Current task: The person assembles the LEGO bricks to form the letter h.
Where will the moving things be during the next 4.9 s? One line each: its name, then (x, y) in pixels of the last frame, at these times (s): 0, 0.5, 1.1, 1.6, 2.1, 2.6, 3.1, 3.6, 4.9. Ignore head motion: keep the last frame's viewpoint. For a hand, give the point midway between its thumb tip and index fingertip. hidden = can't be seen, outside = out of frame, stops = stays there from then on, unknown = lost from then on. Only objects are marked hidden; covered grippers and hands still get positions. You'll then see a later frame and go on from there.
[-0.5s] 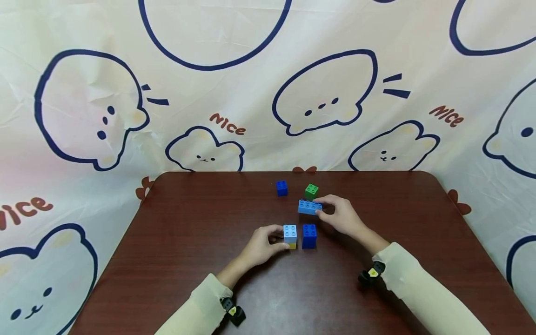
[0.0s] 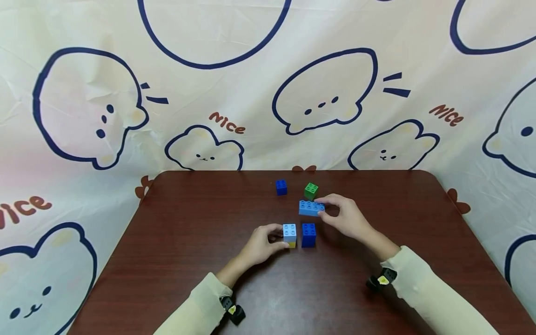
long light blue brick: (312, 208) (303, 217) (296, 225) stops
left hand: (283, 238) (283, 238) (283, 238) (283, 238) (283, 234) (283, 225) stops
right hand: (311, 208) (303, 216) (296, 225) (295, 226) (295, 227) stops

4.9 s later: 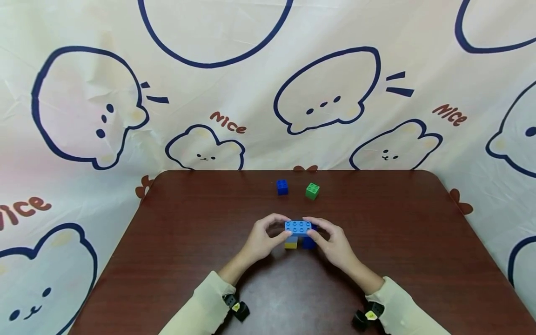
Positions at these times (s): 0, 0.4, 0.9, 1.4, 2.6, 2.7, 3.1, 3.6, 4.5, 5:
left hand: (285, 227) (285, 227) (285, 228) (276, 207) (275, 182) stops

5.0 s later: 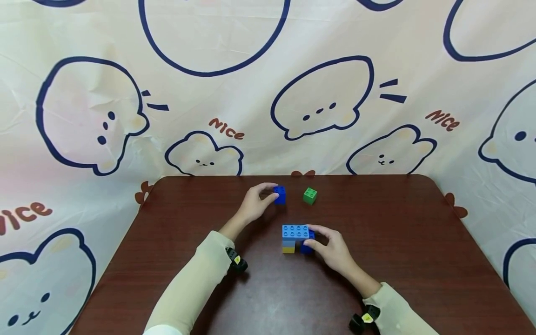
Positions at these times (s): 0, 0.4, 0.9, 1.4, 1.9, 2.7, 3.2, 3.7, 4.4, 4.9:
small dark blue square brick: (280, 195) (282, 198) (284, 207) (287, 219) (287, 223) stops
left hand: (273, 190) (275, 194) (277, 203) (280, 214) (281, 220) (282, 221) (282, 222) stops

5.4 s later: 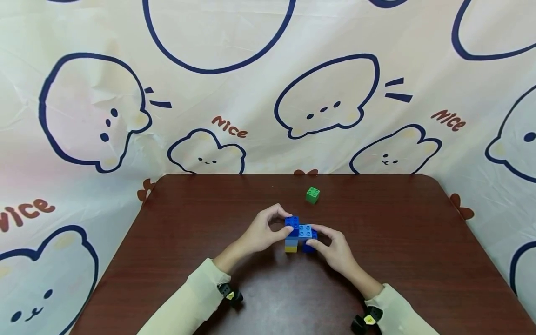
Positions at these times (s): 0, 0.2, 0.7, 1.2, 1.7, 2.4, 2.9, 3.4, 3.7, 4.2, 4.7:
right hand: (302, 233) (302, 233) (302, 233) (302, 233) (301, 233) (313, 221) (320, 197) (312, 191) stops

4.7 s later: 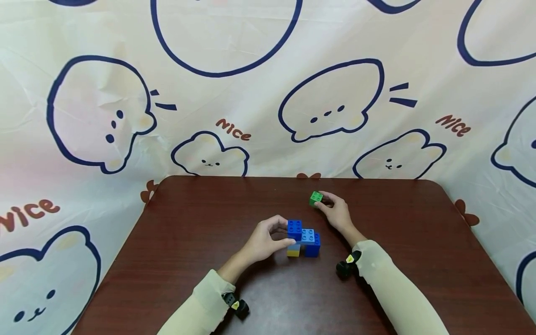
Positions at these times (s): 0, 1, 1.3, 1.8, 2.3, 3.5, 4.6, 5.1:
green square brick: (316, 199) (325, 202) (328, 201) (329, 203) (328, 205) (299, 218) (295, 222) (295, 222)
right hand: (312, 197) (321, 197) (323, 196) (324, 200) (323, 201) (294, 215) (289, 220) (289, 222)

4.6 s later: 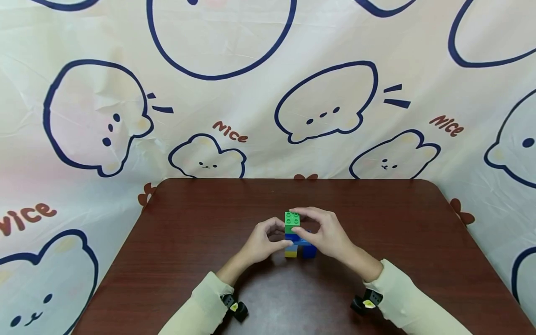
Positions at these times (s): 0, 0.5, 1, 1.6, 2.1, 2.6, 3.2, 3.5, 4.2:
long light blue brick: (300, 243) (300, 243) (300, 243) (300, 243) (300, 243) (302, 237) (298, 222) (298, 222) (300, 229)
small dark blue square brick: (292, 237) (292, 237) (292, 237) (292, 237) (292, 237) (292, 235) (292, 212) (291, 210) (294, 219)
green square brick: (292, 222) (292, 222) (292, 222) (292, 222) (292, 222) (292, 220) (292, 196) (291, 196) (294, 209)
left hand: (285, 237) (285, 237) (286, 237) (285, 239) (285, 239) (285, 237) (284, 219) (283, 217) (286, 228)
right hand: (286, 221) (286, 223) (287, 222) (301, 230) (306, 238) (305, 237) (304, 224) (304, 225) (306, 231)

